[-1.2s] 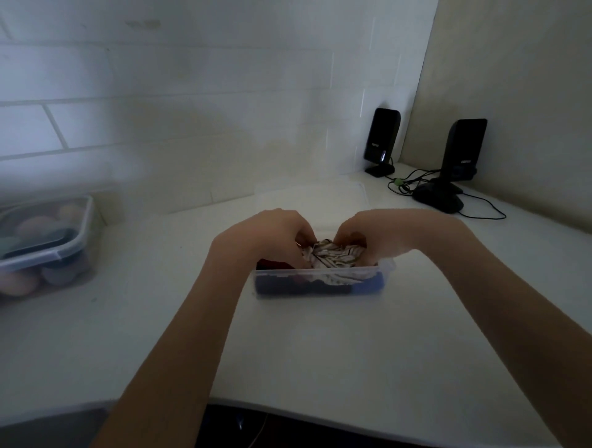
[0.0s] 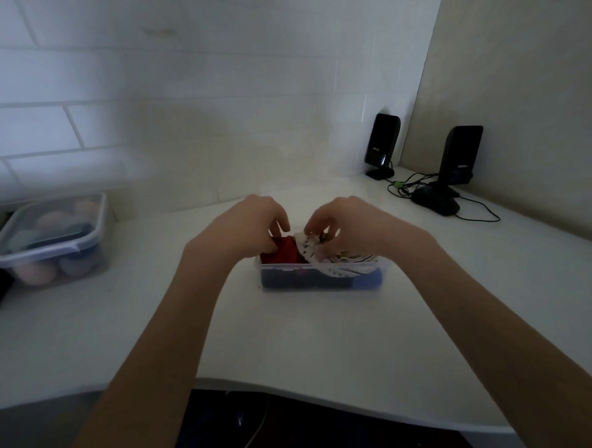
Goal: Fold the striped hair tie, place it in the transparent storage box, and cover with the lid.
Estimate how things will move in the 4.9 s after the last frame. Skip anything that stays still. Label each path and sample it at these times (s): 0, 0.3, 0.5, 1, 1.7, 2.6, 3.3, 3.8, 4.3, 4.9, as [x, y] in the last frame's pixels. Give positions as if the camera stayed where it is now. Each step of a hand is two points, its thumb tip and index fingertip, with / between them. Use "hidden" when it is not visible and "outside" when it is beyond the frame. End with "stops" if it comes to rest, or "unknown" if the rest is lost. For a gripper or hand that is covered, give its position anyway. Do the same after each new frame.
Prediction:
striped hair tie: [337, 258] [313, 254] [311, 254] [328, 250] stops
transparent storage box: [321, 271] [321, 271] [321, 271] [321, 271] [321, 271] [321, 271] [313, 270] [311, 265] [309, 262] [281, 243]
transparent box lid: [313, 194] [313, 194] [313, 194] [313, 194] [320, 199] [314, 242] [313, 245] [312, 240] [309, 237] [280, 220]
left hand: [270, 245]/[288, 230] [290, 255]/[294, 241] [289, 256]/[292, 238] [250, 203]/[260, 194] [268, 221]/[272, 209] [281, 245]/[285, 230] [286, 279]/[286, 227] [286, 272]/[284, 227] [291, 270]/[281, 226] [263, 243]/[276, 227]
right hand: [315, 254]/[304, 234] [302, 261]/[294, 246] [302, 274]/[293, 241] [354, 192]/[350, 182] [369, 215]/[368, 204] [342, 235]/[343, 217] [341, 280]/[333, 212] [336, 270]/[328, 228] [329, 270]/[331, 219] [324, 238]/[320, 219]

